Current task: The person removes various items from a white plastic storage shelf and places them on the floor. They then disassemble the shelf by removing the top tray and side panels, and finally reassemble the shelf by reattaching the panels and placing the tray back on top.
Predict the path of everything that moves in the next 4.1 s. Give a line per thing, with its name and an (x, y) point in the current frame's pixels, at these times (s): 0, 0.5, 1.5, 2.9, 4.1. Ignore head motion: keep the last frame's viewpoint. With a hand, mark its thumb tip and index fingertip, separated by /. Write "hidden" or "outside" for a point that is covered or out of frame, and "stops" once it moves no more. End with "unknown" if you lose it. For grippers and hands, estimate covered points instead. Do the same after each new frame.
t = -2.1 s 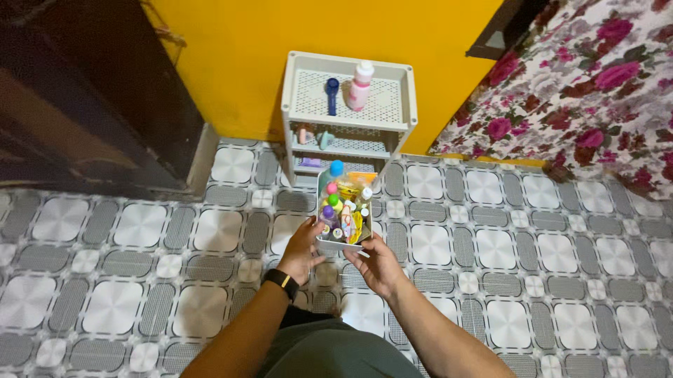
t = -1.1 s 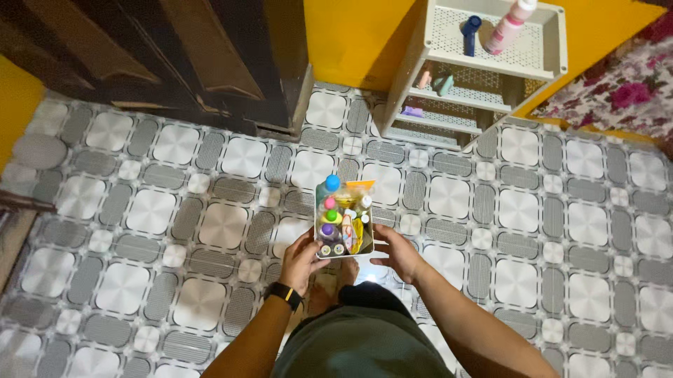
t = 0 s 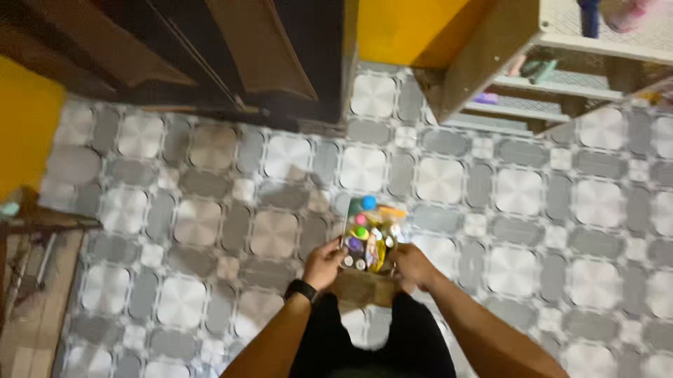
small bin of toiletries: (371, 237) (360, 207) (361, 208) (335, 177) (335, 177)
left hand: (346, 251)/(345, 238) (342, 224)/(343, 212) (347, 222)/(348, 214) (425, 228)/(413, 172) (610, 52)/outside
right hand: (389, 253)/(383, 256) (374, 226)/(372, 228) (370, 219)/(369, 218) (489, 284)/(527, 259) (639, 67)/outside

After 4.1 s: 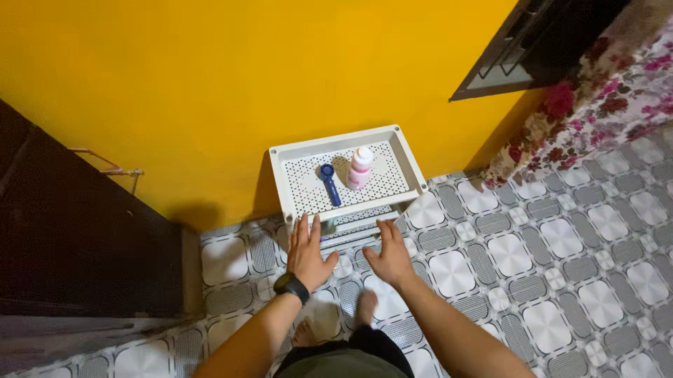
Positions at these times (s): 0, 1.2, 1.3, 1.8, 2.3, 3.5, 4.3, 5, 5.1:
pink bottle with white cap: (359, 168) (370, 177) (360, 194) (322, 312) outside outside outside outside outside
left hand: (336, 253)/(315, 215) (340, 238)/(316, 205) (340, 248)/(315, 213) (328, 331)/(316, 294) outside outside outside outside outside
right hand: (365, 247)/(380, 219) (377, 188)/(382, 163) (367, 205)/(374, 178) (322, 334)/(327, 290) outside outside outside/(261, 367) outside/(260, 369) outside

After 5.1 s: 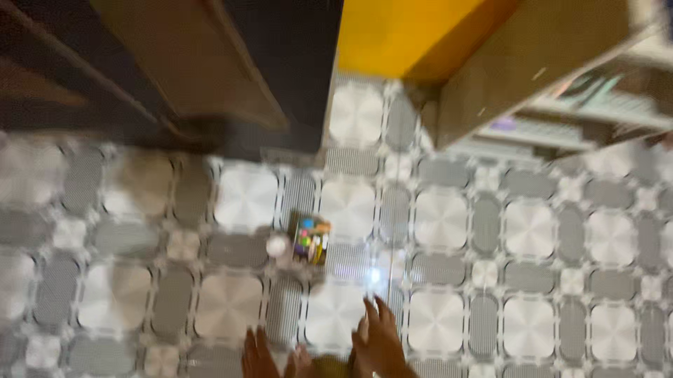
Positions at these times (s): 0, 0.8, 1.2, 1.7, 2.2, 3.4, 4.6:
left hand: (296, 335)/(259, 304) outside outside outside/(569, 340) (635, 237)/(629, 143) (629, 151)/(599, 105) (648, 170)/(630, 156)
right hand: (357, 329)/(364, 302) outside outside outside outside (620, 117)/(615, 96) outside

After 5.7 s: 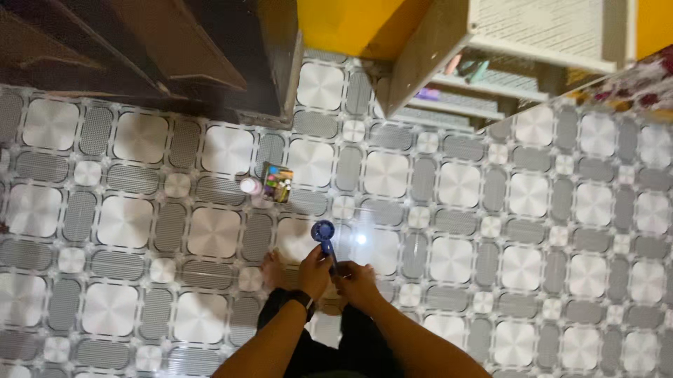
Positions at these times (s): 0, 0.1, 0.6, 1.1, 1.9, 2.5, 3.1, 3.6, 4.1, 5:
dark blue handheld fan: (325, 243) (315, 239) (313, 206) (319, 195) (279, 193) stops
mint green handheld fan: (475, 70) (475, 70) (475, 70) (475, 70) (475, 70) (475, 70) (475, 70) (473, 81) (470, 91) (378, 180)
left hand: (331, 258)/(328, 247) (322, 258)/(319, 252) (305, 234)/(293, 217) (315, 230)/(305, 215) (316, 229)/(303, 211) (342, 217)/(331, 192) (403, 161)/(399, 131) (437, 96)/(450, 63) (432, 95)/(448, 63) (382, 191)/(378, 196)
right hand: (334, 275)/(334, 269) (323, 271)/(322, 267) (314, 230)/(317, 233) (323, 217)/(327, 213) (331, 217)/(347, 204) (369, 218)/(389, 205) (428, 163)/(440, 154) (459, 86)/(467, 85) (465, 91)/(462, 92) (382, 207)/(379, 199)

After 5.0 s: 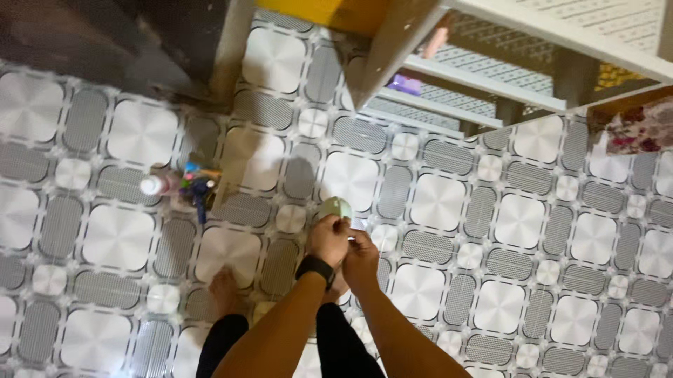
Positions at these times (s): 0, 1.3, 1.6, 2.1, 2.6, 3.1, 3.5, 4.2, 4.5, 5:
mint green handheld fan: (334, 211) (258, 220) (269, 217) (207, 247) stops
peach pink handheld fan: (435, 40) (435, 40) (435, 40) (435, 40) (435, 40) (435, 40) (424, 95) (450, 103) (381, 207) (310, 284)
left hand: (347, 220)/(342, 225) (261, 237)/(259, 236) (265, 236)/(264, 233) (261, 255)/(240, 240) (313, 259)/(299, 225) (359, 178)/(352, 135) (362, 165)/(360, 126) (371, 171)/(360, 147) (379, 205)/(372, 207) (309, 283)/(311, 284)
right hand: (346, 243)/(342, 230) (314, 262)/(316, 259) (320, 262)/(321, 260) (320, 265)/(324, 261) (346, 264)/(358, 253) (388, 163)/(401, 151) (418, 97)/(421, 90) (438, 130)/(454, 99) (367, 240)/(379, 210) (302, 329)/(304, 302)

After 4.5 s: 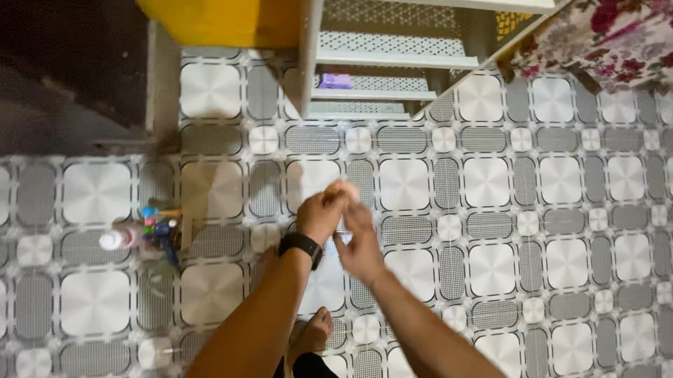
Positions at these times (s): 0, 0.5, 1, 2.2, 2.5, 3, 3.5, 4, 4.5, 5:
peach pink handheld fan: (341, 194) (293, 291) (245, 330) (260, 264) (259, 268) (224, 290) stops
left hand: (343, 194)/(338, 198) (294, 294)/(297, 295) (254, 343)/(255, 343) (261, 271)/(260, 273) (260, 279)/(254, 277) (285, 320)/(257, 293) (324, 258)/(301, 226) (339, 205)/(321, 175) (343, 178)/(327, 150) (340, 189)/(322, 169)
right hand: (338, 233)/(343, 199) (294, 345)/(290, 316) (258, 360)/(259, 338) (308, 297)/(310, 292) (310, 296)/(312, 290) (315, 306)/(328, 287) (347, 254)/(362, 236) (355, 189)/(369, 173) (341, 133)/(350, 124) (348, 126)/(354, 123)

